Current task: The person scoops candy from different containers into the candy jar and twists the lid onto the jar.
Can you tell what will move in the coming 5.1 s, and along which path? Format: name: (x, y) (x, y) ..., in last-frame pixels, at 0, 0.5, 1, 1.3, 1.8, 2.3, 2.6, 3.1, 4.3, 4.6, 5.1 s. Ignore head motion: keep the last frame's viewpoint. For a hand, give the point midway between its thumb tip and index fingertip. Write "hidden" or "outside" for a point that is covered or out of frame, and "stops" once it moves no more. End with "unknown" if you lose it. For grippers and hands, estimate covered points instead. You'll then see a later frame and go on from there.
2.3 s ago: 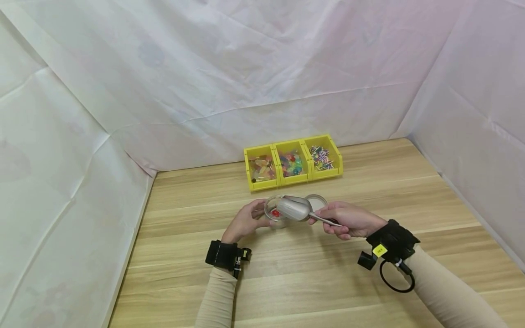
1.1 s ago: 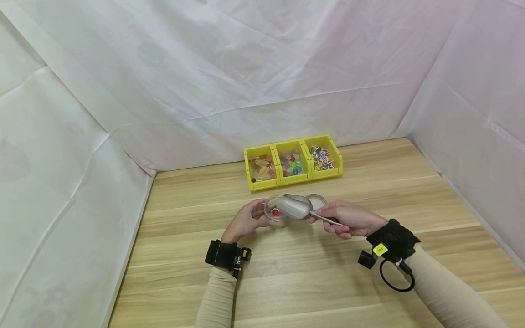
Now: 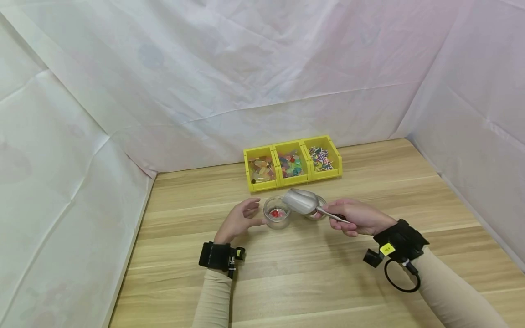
metal scoop: (307, 204) (317, 196) (329, 187) (333, 184) (336, 180) (338, 177) (338, 176) (337, 172) (333, 166) stops
left hand: (263, 211) (257, 205) (252, 195) (251, 191) (248, 185) (250, 181) stops
right hand: (321, 215) (332, 208) (341, 199) (345, 196) (347, 190) (348, 186) (347, 185) (345, 182) (340, 173) stops

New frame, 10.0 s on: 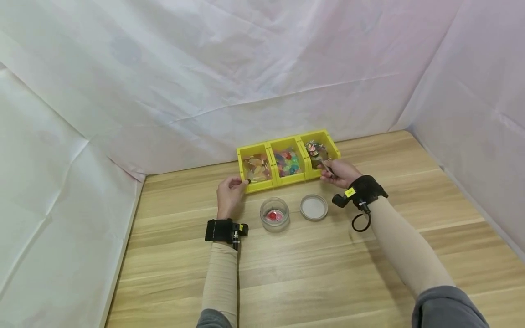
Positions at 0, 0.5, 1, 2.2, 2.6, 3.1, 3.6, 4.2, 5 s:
metal scoop: (321, 160) (321, 158) (325, 156) (329, 159) (328, 161) (326, 163) (324, 169) (318, 176) (313, 185)
swirl lollipop candies: (313, 149) (313, 149) (315, 148) (318, 150) (316, 153) (314, 155) (310, 159) (303, 167) (295, 174)
right hand: (322, 164) (325, 165) (331, 166) (336, 171) (335, 174) (334, 177) (333, 183) (329, 190) (324, 198)

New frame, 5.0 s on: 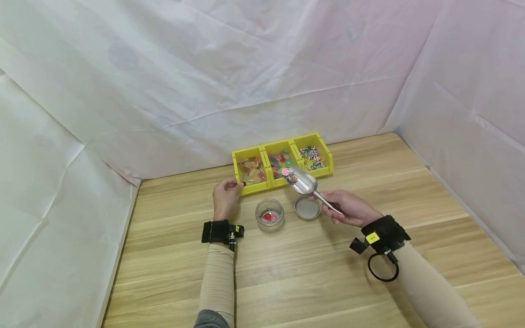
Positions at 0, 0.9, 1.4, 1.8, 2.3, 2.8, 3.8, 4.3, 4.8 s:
metal scoop: (306, 185) (301, 193) (298, 196) (296, 199) (296, 202) (297, 205) (298, 212) stops
swirl lollipop candies: (289, 175) (282, 183) (278, 188) (277, 191) (276, 196) (276, 199) (278, 207) stops
left hand: (240, 184) (238, 184) (234, 186) (235, 189) (238, 192) (251, 201) (264, 212) (269, 213) (269, 213)
right hand: (317, 197) (313, 206) (310, 208) (310, 212) (311, 214) (312, 216) (314, 222) stops

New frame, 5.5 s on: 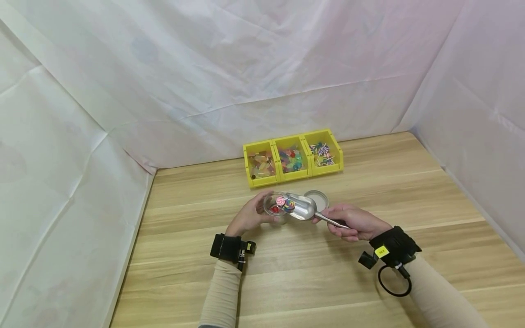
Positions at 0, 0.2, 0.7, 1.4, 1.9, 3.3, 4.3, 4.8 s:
swirl lollipop candies: (285, 203) (285, 204) (285, 205) (287, 204) (286, 207) (285, 206) (280, 204) (274, 205)

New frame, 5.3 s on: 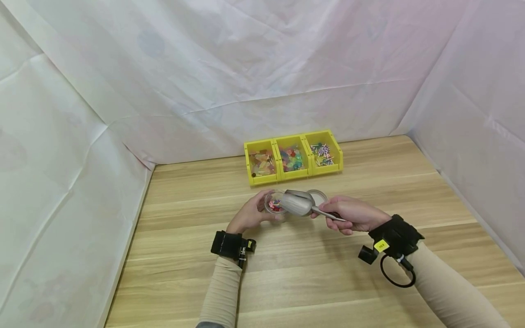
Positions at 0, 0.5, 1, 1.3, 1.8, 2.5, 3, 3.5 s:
metal scoop: (301, 204) (301, 205) (301, 204) (301, 205) (302, 205) (304, 201) (309, 192) (320, 182)
right hand: (317, 215) (317, 216) (317, 216) (317, 216) (317, 216) (319, 213) (322, 204) (332, 194)

